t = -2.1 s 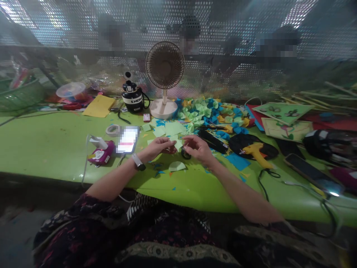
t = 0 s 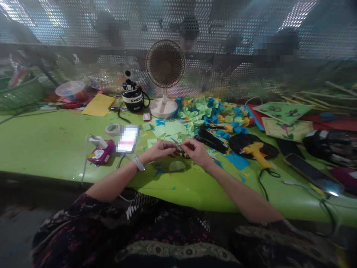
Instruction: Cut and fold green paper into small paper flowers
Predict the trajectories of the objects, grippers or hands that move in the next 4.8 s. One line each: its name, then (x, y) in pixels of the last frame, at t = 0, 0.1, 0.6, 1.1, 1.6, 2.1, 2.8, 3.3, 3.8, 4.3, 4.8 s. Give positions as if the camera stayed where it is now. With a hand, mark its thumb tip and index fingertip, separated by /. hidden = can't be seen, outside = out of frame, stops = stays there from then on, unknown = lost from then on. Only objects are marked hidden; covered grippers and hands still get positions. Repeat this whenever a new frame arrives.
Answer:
small folded green paper: (179, 148) (179, 148) (179, 148) (179, 151) (180, 149) (173, 141) (173, 138) stops
black-handled scissors: (184, 151) (184, 151) (184, 151) (184, 151) (184, 151) (184, 148) (188, 146) (180, 143) stops
left hand: (178, 150)/(179, 152) (178, 150)/(179, 152) (179, 150)/(179, 153) (180, 151)/(178, 155) (181, 150)/(178, 155) (174, 139)/(171, 141) (171, 135)/(168, 138) stops
right hand: (179, 146)/(182, 148) (179, 146)/(182, 149) (179, 147)/(181, 149) (178, 148)/(185, 155) (179, 146)/(185, 153) (186, 153)/(189, 151) (191, 152)/(193, 148) (179, 150)/(184, 149) (179, 152)/(183, 150) (178, 153)/(183, 150) (177, 150)/(185, 150)

